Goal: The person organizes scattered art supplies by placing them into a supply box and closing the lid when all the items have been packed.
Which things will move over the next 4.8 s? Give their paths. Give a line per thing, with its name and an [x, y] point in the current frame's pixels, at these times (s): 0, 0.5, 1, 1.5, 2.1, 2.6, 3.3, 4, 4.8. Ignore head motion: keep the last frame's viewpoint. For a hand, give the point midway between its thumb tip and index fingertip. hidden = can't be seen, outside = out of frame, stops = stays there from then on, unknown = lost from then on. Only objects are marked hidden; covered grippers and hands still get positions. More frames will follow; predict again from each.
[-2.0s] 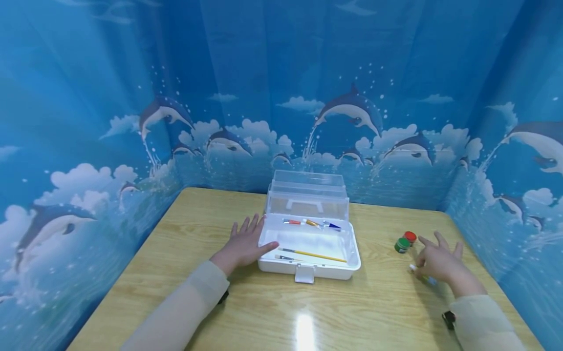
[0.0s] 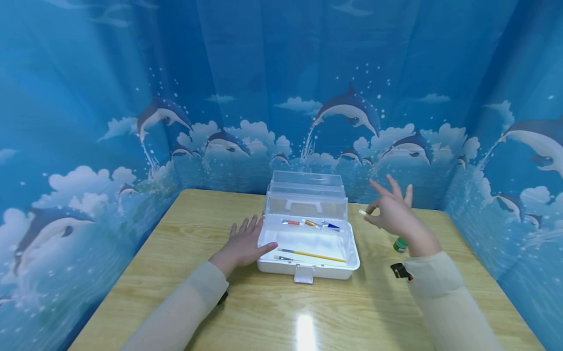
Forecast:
yellow paint tube: [366, 214] [347, 204] [321, 198] [297, 200] [277, 206] [275, 218] stops
right hand: [364, 220] [344, 209] [319, 203] [295, 204] [275, 210] [274, 220] [274, 220] [286, 216] [313, 219]

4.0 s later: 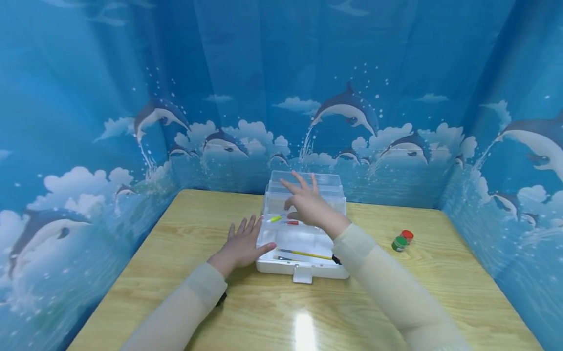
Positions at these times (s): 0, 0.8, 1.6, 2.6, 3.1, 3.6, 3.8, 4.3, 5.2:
right hand: [285, 216] [312, 219] [350, 225] [382, 235] [392, 238] [396, 241] [397, 241] [396, 244] [395, 247]

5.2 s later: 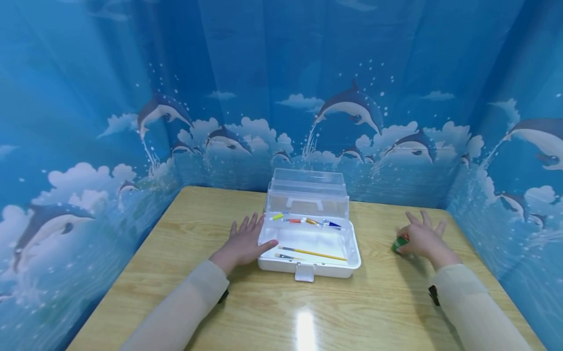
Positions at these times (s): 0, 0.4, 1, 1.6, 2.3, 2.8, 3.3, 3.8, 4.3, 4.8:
green paint jar: [399, 245] [397, 236] [392, 220] [379, 203] [356, 189] [340, 185] [332, 187] [329, 187] stops
right hand: [398, 247] [396, 239] [391, 223] [377, 204] [356, 191] [339, 186] [329, 190] [325, 192] [326, 189] [335, 188]

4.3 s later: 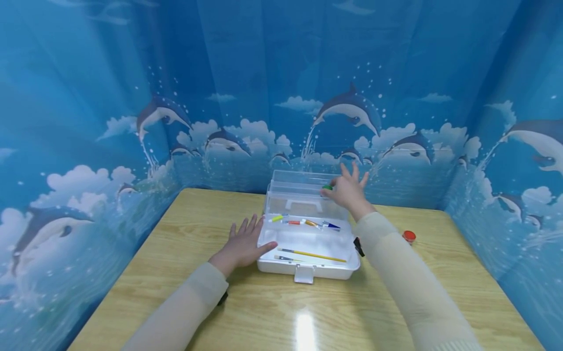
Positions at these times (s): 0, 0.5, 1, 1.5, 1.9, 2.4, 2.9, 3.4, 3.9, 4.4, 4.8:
right hand: [325, 191] [334, 189] [346, 193] [362, 200] [375, 206] [392, 214] [400, 222] [407, 229] [408, 233] [404, 239] [400, 240]

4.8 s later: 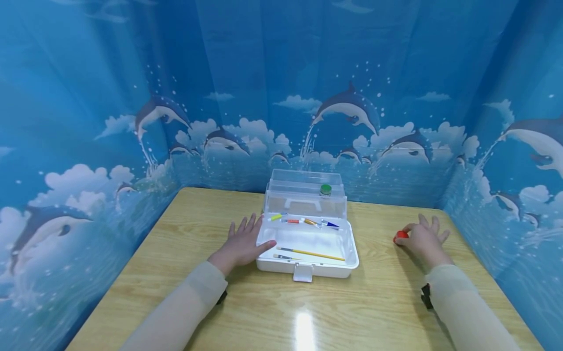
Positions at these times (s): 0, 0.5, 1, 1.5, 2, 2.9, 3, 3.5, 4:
red paint jar: [401, 237] [396, 231] [390, 221] [381, 207] [363, 189] [324, 175] [320, 175] [304, 178] [298, 181]
right hand: [398, 239] [394, 233] [387, 223] [378, 208] [362, 190] [320, 175] [317, 176] [301, 178] [294, 181]

